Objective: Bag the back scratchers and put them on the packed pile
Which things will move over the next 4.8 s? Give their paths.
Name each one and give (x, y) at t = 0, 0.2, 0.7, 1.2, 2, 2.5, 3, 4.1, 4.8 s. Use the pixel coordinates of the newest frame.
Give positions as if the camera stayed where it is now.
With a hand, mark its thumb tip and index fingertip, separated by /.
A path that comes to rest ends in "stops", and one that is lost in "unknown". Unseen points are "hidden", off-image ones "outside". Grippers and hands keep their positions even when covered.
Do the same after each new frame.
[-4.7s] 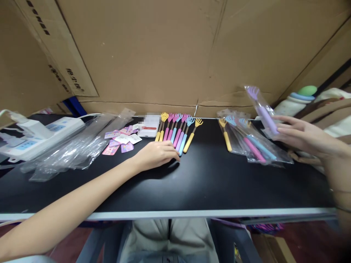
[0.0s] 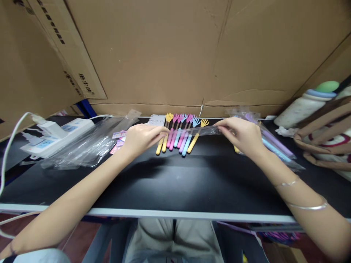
clear plastic sleeve bag: (173, 132) (179, 129) (186, 126) (190, 129) (209, 165) (189, 172) (196, 131) (166, 142) (155, 157)
left hand: (166, 133)/(165, 133) (164, 132)/(164, 131) (161, 128)/(161, 126) (151, 116)/(151, 114) (170, 131)/(169, 130) (186, 156)/(188, 141) (172, 137)/(175, 136) (160, 140)/(162, 141) (181, 164)/(184, 146)
right hand: (220, 127)/(215, 127) (227, 121)/(223, 122) (226, 123)/(226, 123) (223, 135)/(221, 132) (198, 149)/(195, 146) (194, 151)/(196, 151) (198, 147)/(198, 143) (205, 140)/(203, 134) (197, 143)/(198, 139)

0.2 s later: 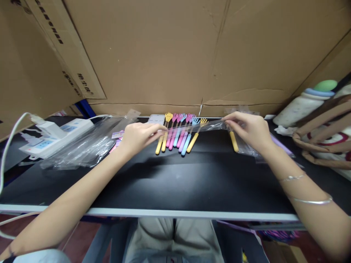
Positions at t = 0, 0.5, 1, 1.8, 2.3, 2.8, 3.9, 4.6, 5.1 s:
clear plastic sleeve bag: (178, 129) (185, 126) (190, 128) (209, 164) (189, 172) (196, 131) (165, 142) (155, 157) (157, 151)
left hand: (163, 132)/(163, 131) (161, 127)/(161, 126) (150, 116)/(151, 114) (170, 131)/(169, 129) (185, 155)/(188, 140) (171, 137)/(175, 136) (159, 140)/(162, 141) (181, 163)/(184, 146) (178, 159)/(183, 145)
right hand: (226, 121)/(223, 121) (225, 123)/(225, 122) (223, 135)/(220, 132) (198, 149)/(194, 146) (194, 151)/(195, 151) (197, 146)/(198, 142) (204, 139)/(203, 134) (196, 143)/(198, 138) (194, 149)/(191, 141)

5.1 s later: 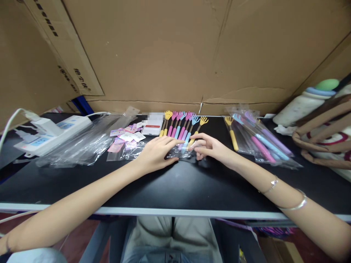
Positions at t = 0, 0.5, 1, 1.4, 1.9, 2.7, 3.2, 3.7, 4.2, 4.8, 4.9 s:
yellow back scratcher: (196, 132) (196, 132) (196, 132) (196, 132) (196, 133) (211, 140) (220, 124) (220, 137) (218, 138) (208, 141) (205, 141)
left hand: (177, 157)/(182, 143) (177, 155)/(182, 142) (177, 155)/(183, 142) (177, 152)/(183, 142) (177, 153)/(183, 143) (177, 153)/(182, 143) (175, 151)/(181, 140) (173, 151)/(179, 138) (172, 150)/(177, 137) (173, 152)/(180, 139) (173, 152)/(180, 139)
right hand: (193, 148)/(191, 139) (196, 145)/(188, 141) (197, 142)/(188, 139) (196, 143)/(187, 140) (199, 141)/(193, 139) (209, 141)/(211, 137) (224, 127)/(223, 123) (226, 136)/(223, 136) (225, 139)/(220, 136) (216, 141)/(212, 139) (213, 141)/(209, 139)

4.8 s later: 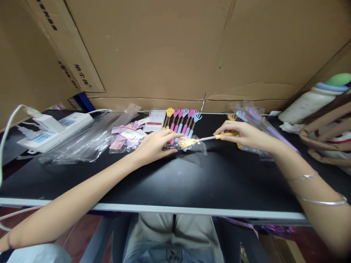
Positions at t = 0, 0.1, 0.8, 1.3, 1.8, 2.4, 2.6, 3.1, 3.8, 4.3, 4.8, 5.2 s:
yellow back scratcher: (212, 138) (208, 139) (196, 140) (191, 144) (191, 143) (182, 143) (178, 145) (175, 144) (166, 148) (164, 148) (163, 147) (164, 151)
left hand: (176, 149)/(182, 136) (175, 149)/(182, 136) (176, 147)/(182, 135) (179, 152)/(187, 139) (174, 144)/(179, 138) (170, 143)/(177, 139) (172, 146)/(179, 141) (171, 145)/(179, 140) (174, 149)/(182, 144) (175, 150)/(183, 144) (173, 149)/(183, 142) (175, 154)/(185, 145)
right hand: (220, 138)/(215, 136) (217, 138)/(212, 137) (206, 139)/(204, 138) (201, 144)/(200, 141) (201, 146)/(200, 139) (205, 147)/(206, 145) (203, 148)/(204, 147) (207, 148)/(205, 146) (202, 152)/(201, 152) (198, 152)/(200, 153) (198, 150)/(196, 152) (197, 152)/(197, 154)

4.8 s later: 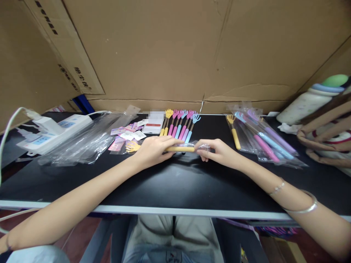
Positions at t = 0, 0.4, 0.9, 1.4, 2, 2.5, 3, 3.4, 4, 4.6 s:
clear plastic sleeve bag: (159, 148) (159, 150) (160, 150) (160, 150) (162, 143) (187, 134) (185, 136) stops
yellow back scratcher: (161, 148) (162, 153) (162, 151) (161, 151) (165, 144) (188, 135) (186, 138) stops
left hand: (172, 150)/(181, 143) (174, 155)/(183, 146) (174, 153)/(183, 145) (179, 150)/(183, 144) (185, 149)/(190, 142) (195, 140)/(192, 139) (191, 142)/(188, 141) (190, 152)/(190, 142) (187, 154)/(181, 154) (186, 152)/(184, 146)
right hand: (196, 152)/(195, 153) (195, 153)/(196, 155) (195, 154)/(193, 153) (195, 152)/(191, 153) (199, 155)/(192, 149) (201, 148)/(195, 147) (194, 158)/(191, 152) (192, 159)/(192, 154) (192, 155)/(193, 156) (191, 152)/(195, 146)

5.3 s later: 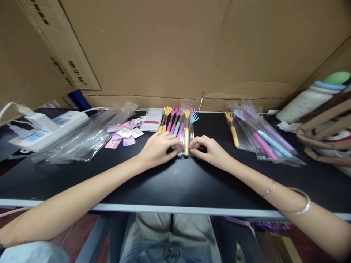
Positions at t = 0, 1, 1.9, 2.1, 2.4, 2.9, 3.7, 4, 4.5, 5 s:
left hand: (179, 149)/(182, 149) (177, 150)/(180, 151) (177, 149)/(181, 150) (177, 148)/(182, 149) (178, 149)/(181, 148) (179, 146)/(179, 147) (186, 152)/(189, 138) (186, 151)/(191, 144) (186, 152)/(194, 152) (185, 153)/(194, 153)
right hand: (191, 150)/(189, 150) (193, 153)/(195, 154) (196, 153)/(197, 153) (196, 152)/(196, 153) (196, 152)/(195, 153) (195, 151)/(193, 152) (191, 143)/(194, 141) (190, 146)/(193, 144) (192, 144)/(193, 145) (192, 144)/(194, 140)

